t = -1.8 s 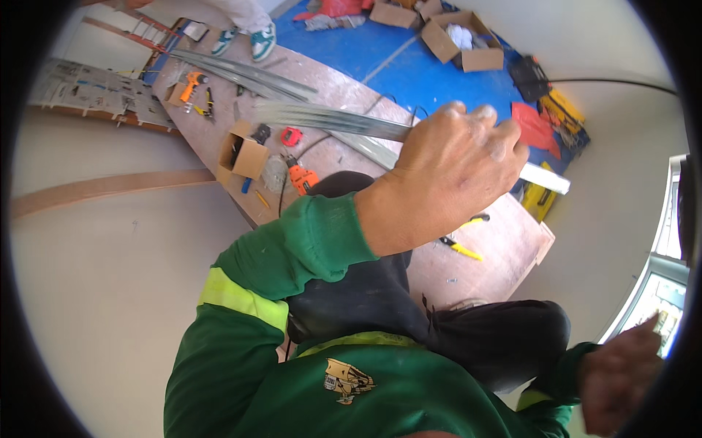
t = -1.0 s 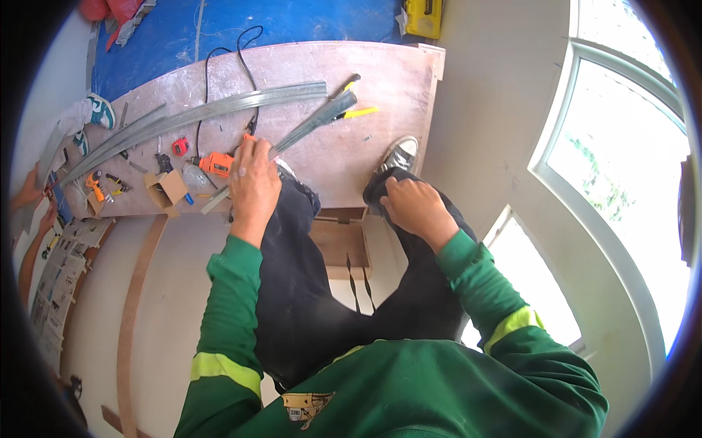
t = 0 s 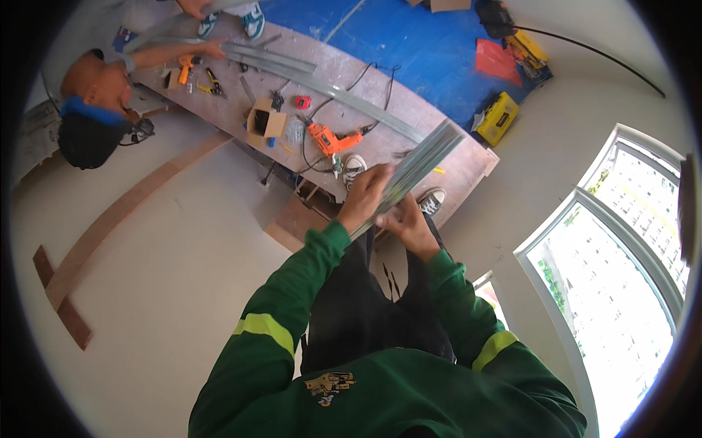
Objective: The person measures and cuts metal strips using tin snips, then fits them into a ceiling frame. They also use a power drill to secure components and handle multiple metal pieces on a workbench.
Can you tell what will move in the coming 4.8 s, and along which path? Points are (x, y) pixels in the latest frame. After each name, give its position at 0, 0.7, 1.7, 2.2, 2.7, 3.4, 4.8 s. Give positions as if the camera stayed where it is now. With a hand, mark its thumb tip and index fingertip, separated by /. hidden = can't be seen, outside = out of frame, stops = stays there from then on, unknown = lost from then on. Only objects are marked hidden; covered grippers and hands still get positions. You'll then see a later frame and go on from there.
short silver metal channel: (404, 181) (452, 148) (437, 206) (551, 242) (602, 367) (514, 361) hidden
orange pencil: (286, 147) (271, 150) (461, 229) hidden hidden hidden hidden
left hand: (386, 170)/(392, 170) (277, 151)/(276, 158) (450, 210)/(446, 199) (543, 268)/(558, 251) (581, 371)/(650, 339) (504, 380)/(606, 302) unknown
right hand: (385, 213)/(396, 190) (425, 191)/(425, 185) (450, 244)/(463, 208) (573, 264)/(565, 253) (647, 299)/(642, 289) unknown

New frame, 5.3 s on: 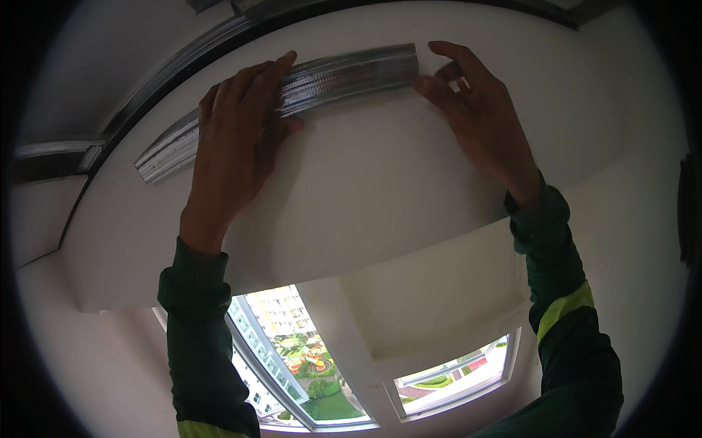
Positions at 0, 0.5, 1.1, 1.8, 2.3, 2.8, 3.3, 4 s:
short silver metal channel: (274, 96) (283, 68) outside (430, 2) outside outside outside outside
left hand: (291, 120)/(296, 58) (290, 94)/(275, 39) outside outside outside outside outside outside
right hand: (418, 88)/(433, 56) (430, 43)/(434, 50) unknown

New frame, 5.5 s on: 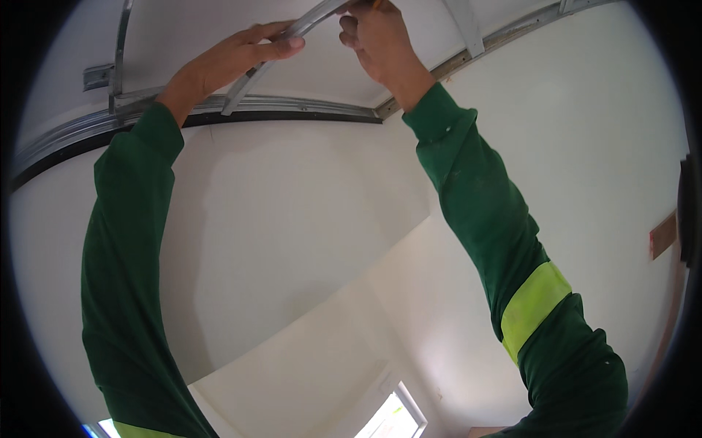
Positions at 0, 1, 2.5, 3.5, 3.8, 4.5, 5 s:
short silver metal channel: (294, 31) (233, 74) (299, 38) (261, 42) (271, 4) (253, 34) (231, 70)
orange pencil: (377, 4) hidden (368, 14) (353, 4) (349, 1) hidden hidden
left hand: (297, 44)/(282, 45) (263, 49)/(259, 38) outside outside outside outside outside
right hand: outside outside outside outside/(308, 3) outside/(321, 0) outside/(291, 12) outside/(291, 15)

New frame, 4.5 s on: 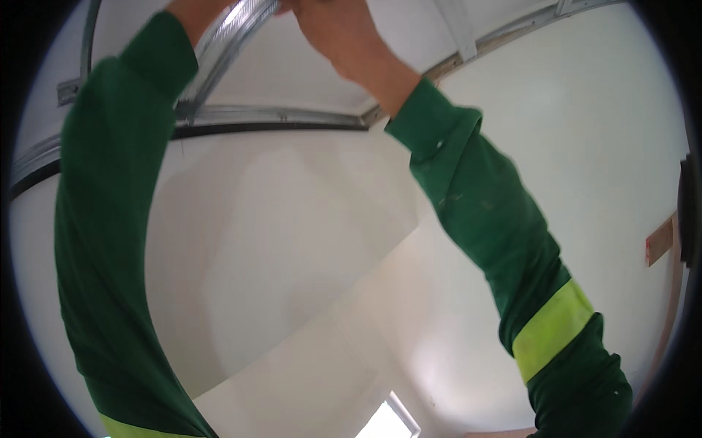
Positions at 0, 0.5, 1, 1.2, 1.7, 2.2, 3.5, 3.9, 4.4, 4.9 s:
short silver metal channel: (239, 27) (213, 70) (220, 74) (218, 71) (284, 8) (334, 23) (229, 85) (284, 11) (274, 21) (267, 26)
orange pencil: hidden hidden hidden hidden (306, 12) (425, 27) hidden outside outside outside
left hand: outside outside outside outside outside (244, 28)/(271, 10) (205, 99)/(203, 77) (219, 67)/(241, 27) outside outside
right hand: outside/(284, 3) outside/(284, 6) (274, 5)/(275, 23) outside/(273, 18) (285, 13)/(286, 30) (425, 25)/(424, 18) outside outside outside outside

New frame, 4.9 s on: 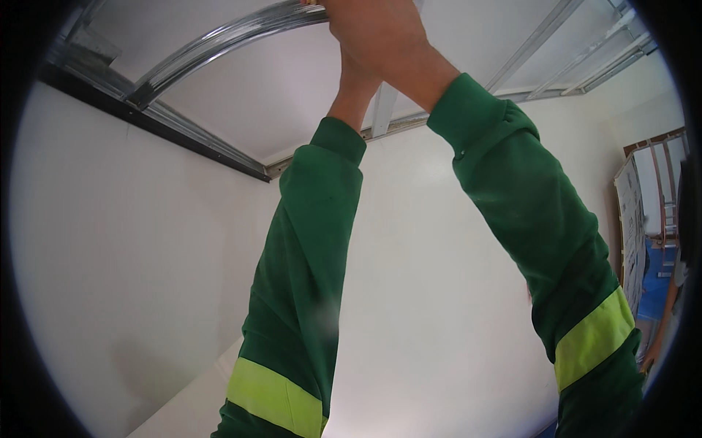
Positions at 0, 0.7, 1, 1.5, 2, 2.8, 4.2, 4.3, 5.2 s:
short silver metal channel: (241, 33) (252, 27) (246, 30) (192, 57) (245, 23) (275, 21) stops
orange pencil: (308, 3) hidden hidden hidden hidden outside outside outside hidden
left hand: (403, 25)/(379, 5) (425, 26)/(407, 16) (419, 17)/(394, 1) (417, 11)/outside (396, 8)/outside outside outside/(377, 8) outside/(378, 9) outside/(384, 13)
right hand: (333, 2)/outside outside outside outside outside outside outside outside outside

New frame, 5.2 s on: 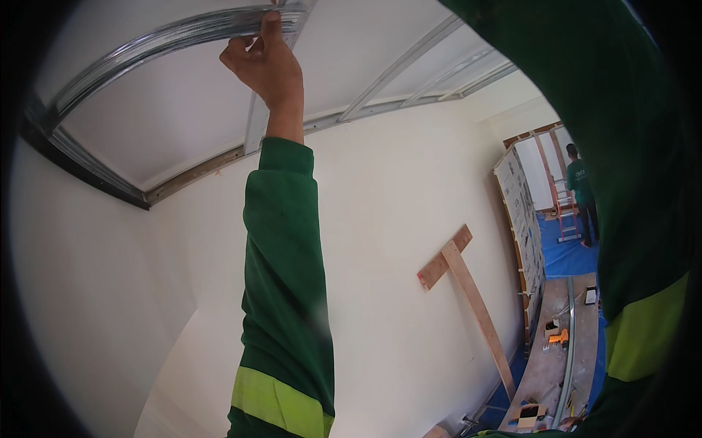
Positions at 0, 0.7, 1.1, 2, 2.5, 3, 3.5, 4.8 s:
short silver metal channel: (162, 42) (164, 41) (162, 46) (367, 171) (381, 402) (404, 436) (458, 419) outside
left hand: (274, 13)/(263, 29) (275, 15)/(258, 30) (280, 15)/(264, 32) (366, 170)/(353, 167) (410, 380)/(402, 377) outside/(430, 437) outside outside
right hand: outside outside (271, 1)/outside (485, 149)/(471, 136) (443, 349)/(436, 363) (430, 381)/(433, 387) (475, 388)/(479, 393) outside

